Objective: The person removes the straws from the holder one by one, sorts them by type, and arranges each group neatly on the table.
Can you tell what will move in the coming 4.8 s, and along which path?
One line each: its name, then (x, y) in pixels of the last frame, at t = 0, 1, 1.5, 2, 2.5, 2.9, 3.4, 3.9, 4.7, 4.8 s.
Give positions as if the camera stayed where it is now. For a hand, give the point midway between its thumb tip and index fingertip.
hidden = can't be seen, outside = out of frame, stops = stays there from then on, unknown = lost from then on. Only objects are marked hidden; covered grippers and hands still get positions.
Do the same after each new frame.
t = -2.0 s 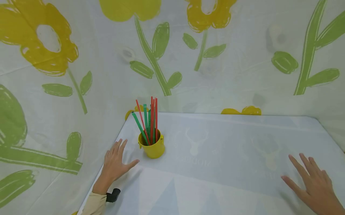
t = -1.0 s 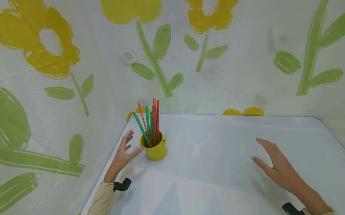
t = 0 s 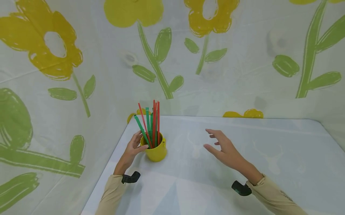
red straw: (158, 125) (158, 125) (158, 125) (158, 125) (160, 125) (160, 124) (164, 118) (169, 114) (177, 121) (178, 123)
right hand: (204, 139) (178, 129) (168, 124) (160, 122) (158, 124) (159, 122) (163, 113) (170, 107) (177, 113) (178, 115)

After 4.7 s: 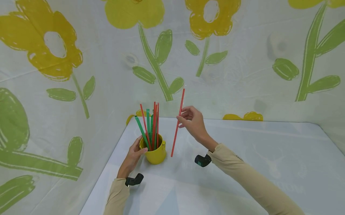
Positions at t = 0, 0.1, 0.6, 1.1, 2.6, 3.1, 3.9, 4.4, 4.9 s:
red straw: (178, 123) (178, 125) (180, 134) (181, 140) (179, 151) (182, 153) stops
right hand: (178, 115) (178, 116) (180, 124) (180, 130) (180, 142) (183, 141) (180, 131) (172, 127) (166, 124)

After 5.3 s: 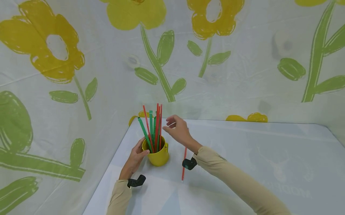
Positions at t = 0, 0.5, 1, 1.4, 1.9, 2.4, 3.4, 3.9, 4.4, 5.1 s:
red straw: (160, 128) (160, 128) (160, 128) (160, 128) (159, 128) (159, 128) (165, 120) (171, 115) (177, 118) (185, 125)
right hand: (164, 125) (159, 123) (157, 126) (156, 126) (156, 129) (157, 129) (164, 115) (171, 107) (177, 108) (185, 114)

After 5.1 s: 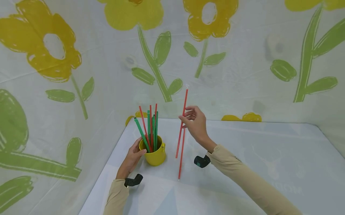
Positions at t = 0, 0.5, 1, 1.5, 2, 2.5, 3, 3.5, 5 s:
red straw: (182, 124) (185, 130) (188, 135) (189, 140) (189, 146) (189, 148) (189, 151) (188, 153) (188, 154)
right hand: (181, 114) (184, 119) (186, 124) (188, 129) (188, 135) (188, 137) (188, 141) (187, 144) (185, 135)

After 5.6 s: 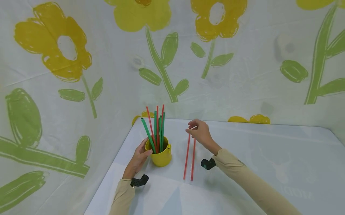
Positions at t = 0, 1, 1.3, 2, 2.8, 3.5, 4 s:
red straw: (162, 128) (162, 128) (162, 128) (162, 127) (161, 128) (161, 120) (165, 115)
right hand: (186, 128) (176, 121) (172, 120) (162, 119) (159, 121) (160, 111) (165, 104)

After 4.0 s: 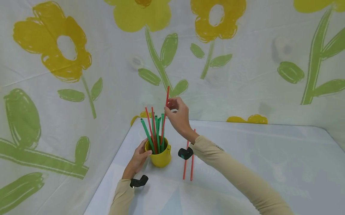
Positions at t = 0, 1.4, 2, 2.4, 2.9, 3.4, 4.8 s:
red straw: (165, 115) (183, 117) (191, 127) (197, 134) (200, 143) (200, 147) (199, 155)
right hand: (165, 104) (186, 102) (194, 110) (198, 117) (200, 124) (201, 129) (200, 139)

